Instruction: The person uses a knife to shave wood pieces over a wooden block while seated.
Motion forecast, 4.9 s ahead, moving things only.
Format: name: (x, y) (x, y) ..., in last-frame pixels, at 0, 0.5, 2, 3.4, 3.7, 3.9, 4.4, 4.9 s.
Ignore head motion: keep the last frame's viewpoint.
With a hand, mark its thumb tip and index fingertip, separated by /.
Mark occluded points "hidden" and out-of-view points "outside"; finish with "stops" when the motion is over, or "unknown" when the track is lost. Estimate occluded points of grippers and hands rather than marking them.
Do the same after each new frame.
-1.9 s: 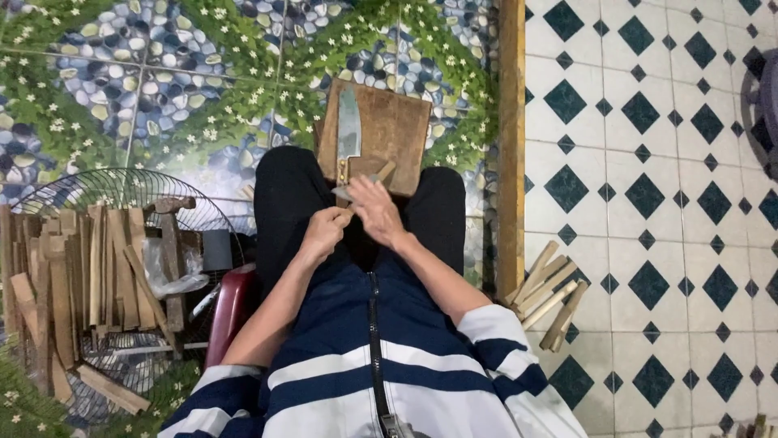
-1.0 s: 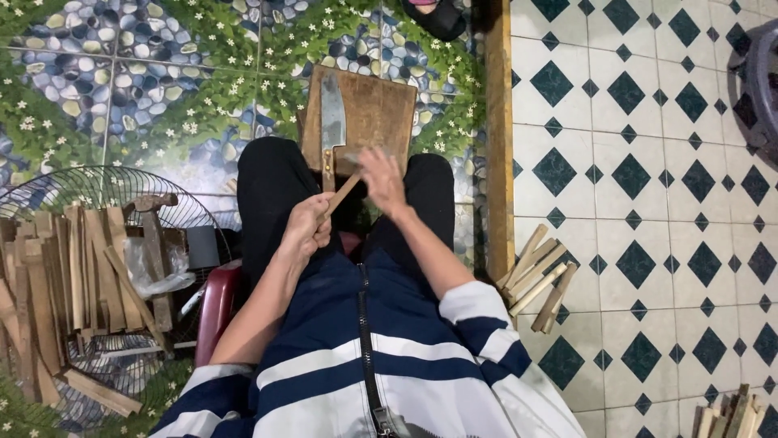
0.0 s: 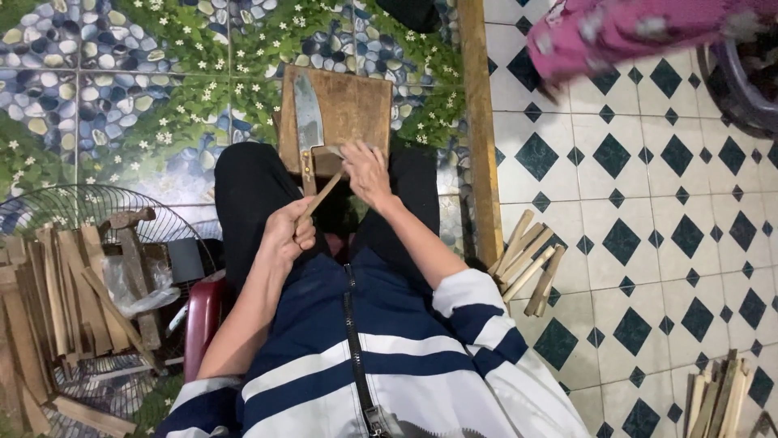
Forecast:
thin wooden stick: (332, 184) (330, 182) (325, 181) (328, 179) (328, 178) (328, 179) (318, 187) (349, 160)
gray sandpaper piece: (348, 151) (344, 151) (338, 151) (312, 185) (322, 171) (313, 188) (329, 175) (335, 186)
left hand: (306, 203)/(316, 198) (302, 203)/(312, 199) (300, 202)/(312, 192) (306, 202)/(308, 214) (312, 206)/(316, 202) (309, 204)/(307, 215) (299, 182)/(329, 191) (328, 214)/(319, 209)
right hand: (342, 162)/(339, 145) (339, 168)/(333, 148) (338, 171)/(328, 149) (315, 202)/(304, 183) (322, 189)/(311, 169) (318, 204)/(303, 187) (347, 181)/(322, 165) (336, 170)/(357, 170)

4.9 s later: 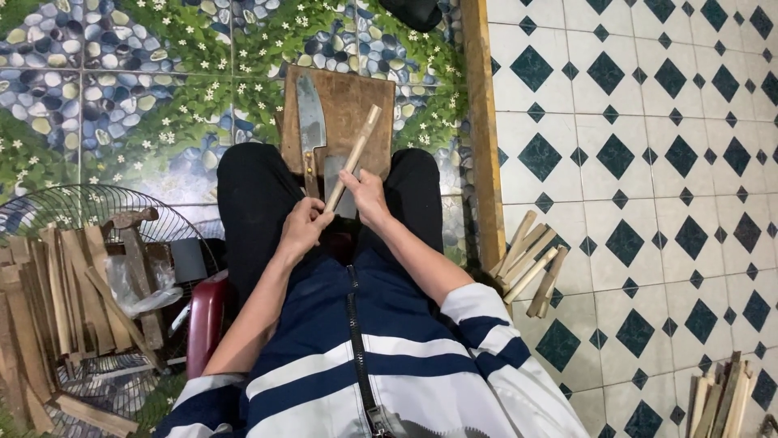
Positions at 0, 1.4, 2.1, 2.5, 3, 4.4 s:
thin wooden stick: (353, 161) (336, 175) stops
gray sandpaper piece: (339, 186) (315, 193) (350, 151) (326, 181) (323, 186) (350, 146)
left hand: (332, 215)/(323, 209) (314, 211)/(313, 208) stops
right hand: (340, 170)/(360, 170) (316, 210)/(306, 193) (348, 161)/(336, 143) (331, 185)/(314, 172) (332, 196)/(314, 185) (347, 160)/(342, 142)

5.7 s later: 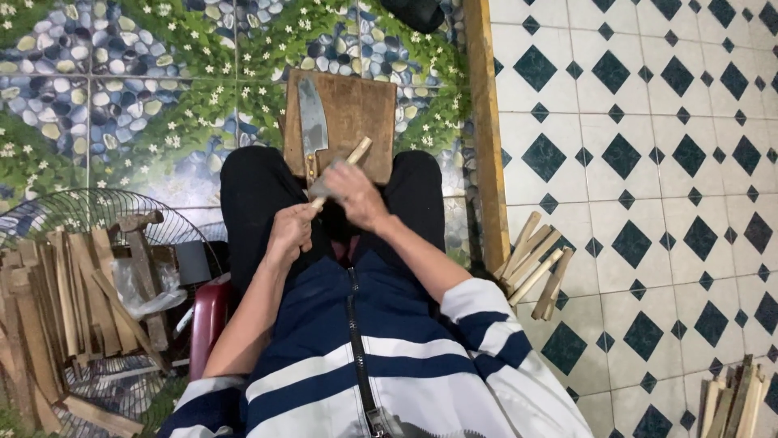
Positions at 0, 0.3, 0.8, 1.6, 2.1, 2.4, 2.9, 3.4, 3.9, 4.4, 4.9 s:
gray sandpaper piece: (327, 180) (350, 154) (354, 155) (333, 175) (334, 170) (335, 165) (349, 149) stops
right hand: (335, 193)/(322, 179) (350, 158)/(338, 142) (350, 162)/(343, 139) (334, 184)/(320, 171) (327, 182)/(316, 169) (336, 174)/(321, 160) (356, 158)/(336, 140) (353, 158)/(335, 135) (353, 162)/(338, 143) (357, 158)/(343, 139) (366, 163)/(348, 142)

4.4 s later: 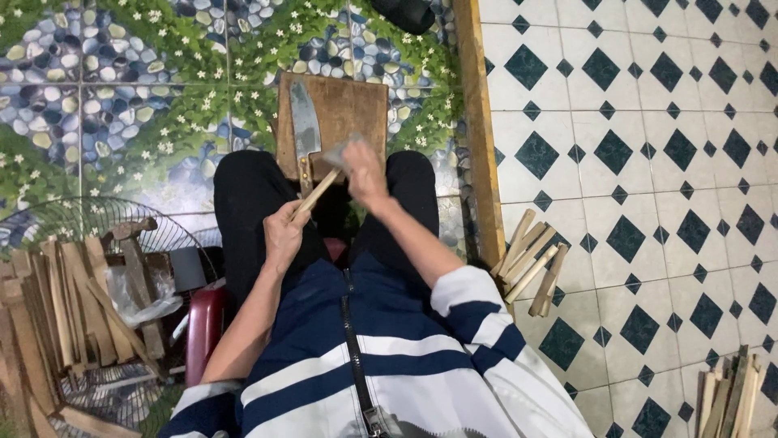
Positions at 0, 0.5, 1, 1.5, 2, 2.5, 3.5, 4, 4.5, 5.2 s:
gray sandpaper piece: (343, 152) (346, 151) (356, 141) (348, 145) (348, 143) (348, 143) (318, 174) (318, 171) (320, 173) (348, 152)
right hand: (351, 160)/(337, 142) (360, 165)/(342, 144) (357, 150)/(357, 135) (351, 159)/(347, 142) (354, 155)/(345, 138) (347, 155)/(350, 139) (322, 191)/(313, 172) (322, 188)/(315, 170) (324, 190)/(315, 173) (347, 162)/(345, 146)

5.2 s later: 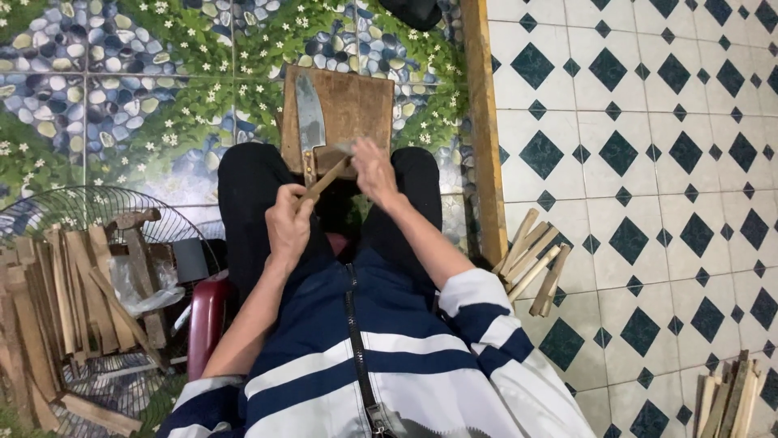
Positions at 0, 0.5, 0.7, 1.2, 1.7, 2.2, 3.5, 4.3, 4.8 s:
gray sandpaper piece: (354, 148) (353, 140) (318, 175) (323, 166) (324, 166) (333, 160) (355, 137) (332, 168) (330, 169)
right hand: (352, 158)/(350, 143) (351, 155)/(347, 139) (321, 195)/(312, 177) (324, 187)/(315, 169) (327, 189)/(318, 168) (328, 180)/(323, 162) (347, 148)/(344, 134) (333, 188)/(329, 170) (333, 187)/(334, 161)

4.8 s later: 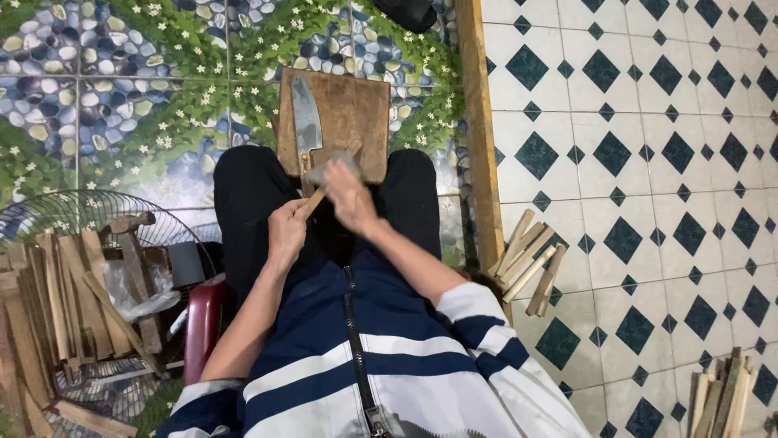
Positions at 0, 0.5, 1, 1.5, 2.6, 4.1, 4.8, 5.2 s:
gray sandpaper piece: (328, 170) (327, 169) (345, 158) (333, 165) (318, 182) (340, 159) (356, 149) (347, 156)
right hand: (332, 189)/(332, 163) (323, 185)/(316, 166) (342, 174)/(339, 147) (330, 180)/(325, 162) (318, 201)/(312, 182) (339, 176)/(332, 159) (348, 163)/(348, 144) (335, 177)/(333, 158)

